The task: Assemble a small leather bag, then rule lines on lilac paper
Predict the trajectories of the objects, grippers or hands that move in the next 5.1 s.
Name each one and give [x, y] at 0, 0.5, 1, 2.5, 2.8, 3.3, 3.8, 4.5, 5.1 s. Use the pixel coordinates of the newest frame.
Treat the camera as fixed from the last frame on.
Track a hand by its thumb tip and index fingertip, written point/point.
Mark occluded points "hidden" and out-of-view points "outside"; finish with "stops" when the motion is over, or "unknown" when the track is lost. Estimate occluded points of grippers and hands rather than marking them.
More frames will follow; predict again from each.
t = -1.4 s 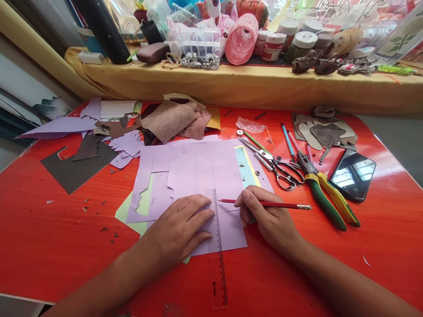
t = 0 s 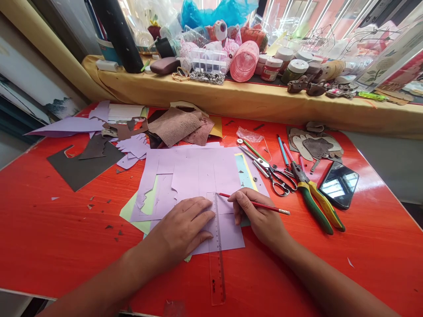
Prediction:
clear plastic ruler: [215, 248] [215, 249] [216, 249] [202, 245] [197, 249] [195, 251] [187, 250] [191, 248] [191, 248]
left hand: [211, 229]/[215, 216] [210, 229]/[215, 216] [210, 229]/[216, 216] [189, 227]/[198, 213] [184, 230]/[195, 215] [182, 233]/[192, 218] [183, 231]/[191, 216] [186, 230]/[192, 214] [186, 231]/[192, 215]

